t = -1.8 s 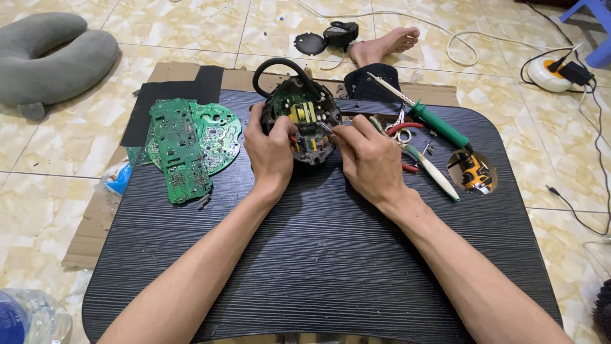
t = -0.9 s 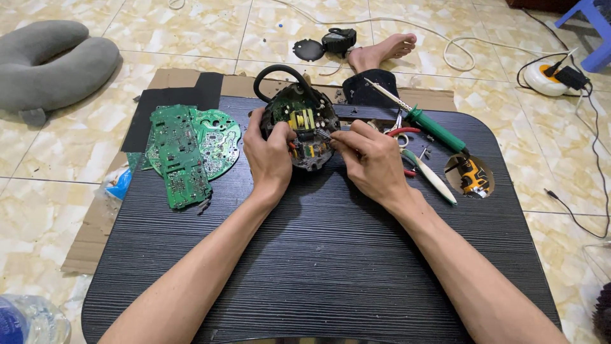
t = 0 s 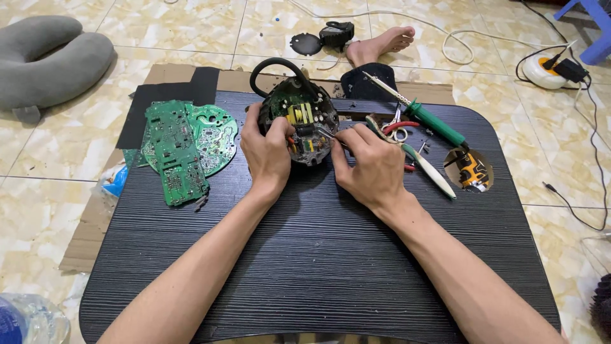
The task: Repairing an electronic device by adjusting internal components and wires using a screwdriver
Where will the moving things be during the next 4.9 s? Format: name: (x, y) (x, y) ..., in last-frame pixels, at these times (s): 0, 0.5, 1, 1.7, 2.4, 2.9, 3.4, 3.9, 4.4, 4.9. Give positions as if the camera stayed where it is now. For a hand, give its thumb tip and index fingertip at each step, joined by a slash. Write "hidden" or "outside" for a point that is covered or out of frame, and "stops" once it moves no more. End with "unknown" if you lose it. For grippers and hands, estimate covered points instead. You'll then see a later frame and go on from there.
metal tweezers: (333, 138) (329, 132) (327, 134) (334, 136) (335, 139) (330, 134) (332, 136) (332, 135) (362, 125) (338, 137)
left hand: (283, 124)/(280, 112) (290, 130)/(281, 107) (287, 128)/(264, 108) (289, 126)/(267, 106) (287, 127)/(268, 105) (288, 130)/(275, 107) (288, 131)/(279, 110) (291, 127)/(271, 105) (281, 127)/(274, 112) (281, 129)/(275, 109)
right hand: (333, 140)/(335, 141) (332, 136)/(334, 140) (330, 136)/(327, 138) (327, 135)/(330, 134) (332, 142)/(337, 142) (333, 139)/(334, 145) (335, 137)/(336, 145) (336, 137)/(335, 144) (355, 122)/(358, 122) (333, 140)/(332, 133)

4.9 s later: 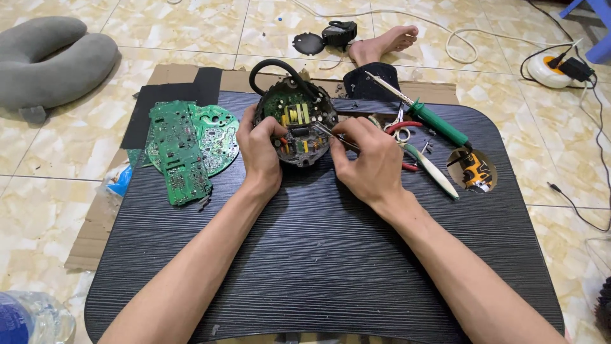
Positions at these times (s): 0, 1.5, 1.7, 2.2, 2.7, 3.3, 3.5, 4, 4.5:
metal tweezers: (337, 137) (336, 141) (336, 141) (330, 140) (326, 140) (350, 122) (357, 121) (325, 142) (319, 142)
left hand: (280, 129)/(274, 109) (294, 106)/(270, 97) (292, 105)/(268, 97) (298, 110)/(274, 102) (295, 106)/(272, 100) (289, 107)/(265, 101) stops
right hand: (332, 140)/(331, 133) (343, 145)/(346, 146) (343, 142)/(346, 143) (332, 144)/(340, 143) (330, 140)/(340, 149) (348, 126)/(357, 132) (351, 127)/(358, 132) (329, 144)/(336, 148) (321, 143)/(331, 148)

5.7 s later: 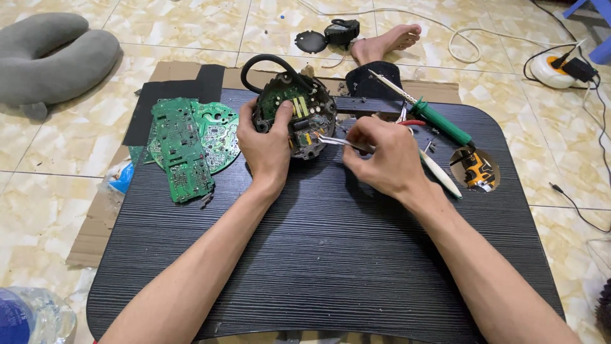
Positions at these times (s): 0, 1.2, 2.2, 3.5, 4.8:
metal tweezers: (345, 142) (332, 147) (338, 148) (333, 145) (333, 144)
right hand: (342, 144)/(349, 143) (333, 152)/(336, 151) (336, 151)/(342, 151) (339, 149)/(350, 158) (333, 152)/(342, 150)

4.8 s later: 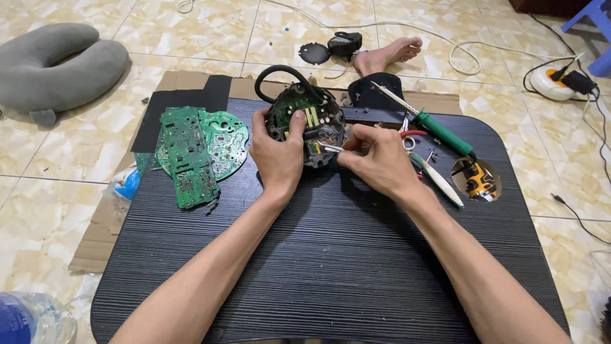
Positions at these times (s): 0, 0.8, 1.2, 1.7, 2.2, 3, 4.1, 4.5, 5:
metal tweezers: (338, 150) (351, 148) (354, 136) (346, 153) (376, 132) (335, 156) stops
left hand: (301, 111)/(276, 107) (301, 111)/(275, 108) (302, 112)/(275, 107) (300, 112)/(276, 108) (294, 107)/(272, 106) (291, 102)/(274, 104) (286, 106)/(272, 106) stops
right hand: (338, 157)/(347, 156) (351, 153)/(355, 151) (356, 143)/(357, 146) (350, 158)/(357, 156) (375, 138)/(382, 137) (341, 165)/(342, 162) (334, 164)/(337, 163) stops

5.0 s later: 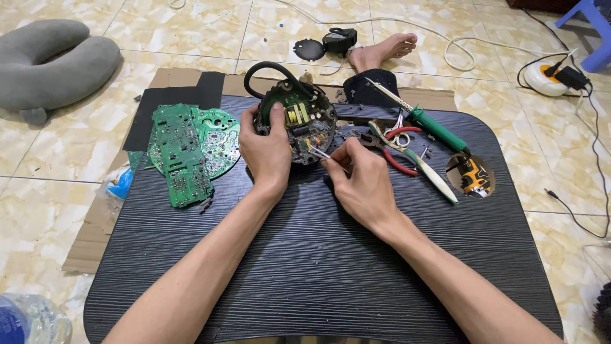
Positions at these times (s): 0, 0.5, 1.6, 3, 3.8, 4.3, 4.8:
right hand: (326, 163)/(332, 163) (331, 161)/(337, 162) (329, 160)/(337, 162) (330, 156)/(333, 156) (326, 155)/(331, 156) (325, 158)/(332, 160) (327, 150)/(336, 160)

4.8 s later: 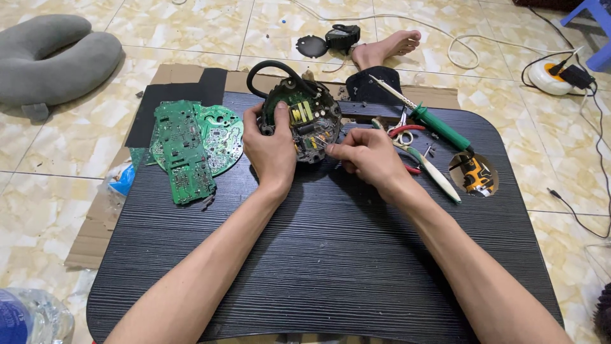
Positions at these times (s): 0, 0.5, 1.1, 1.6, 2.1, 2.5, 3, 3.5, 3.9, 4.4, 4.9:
metal tweezers: (326, 145) (327, 145) (327, 137) (333, 140) (360, 133) (367, 128) (366, 119) (361, 128) (360, 125) (365, 122) (368, 120)
left hand: (281, 103)/(268, 105) (282, 105)/(268, 106) (282, 103)/(268, 104) (283, 103)/(269, 104) (285, 102)/(264, 101) (292, 101)/(266, 101) stops
right hand: (331, 148)/(340, 158) (329, 153)/(339, 158) (329, 146)/(338, 154) (336, 150)/(340, 147) (365, 141)/(346, 119) (359, 127)/(359, 115) (374, 111)/(373, 111) (369, 120)/(362, 120) (371, 118)/(363, 119) (379, 112)/(374, 116) (382, 111)/(376, 115)

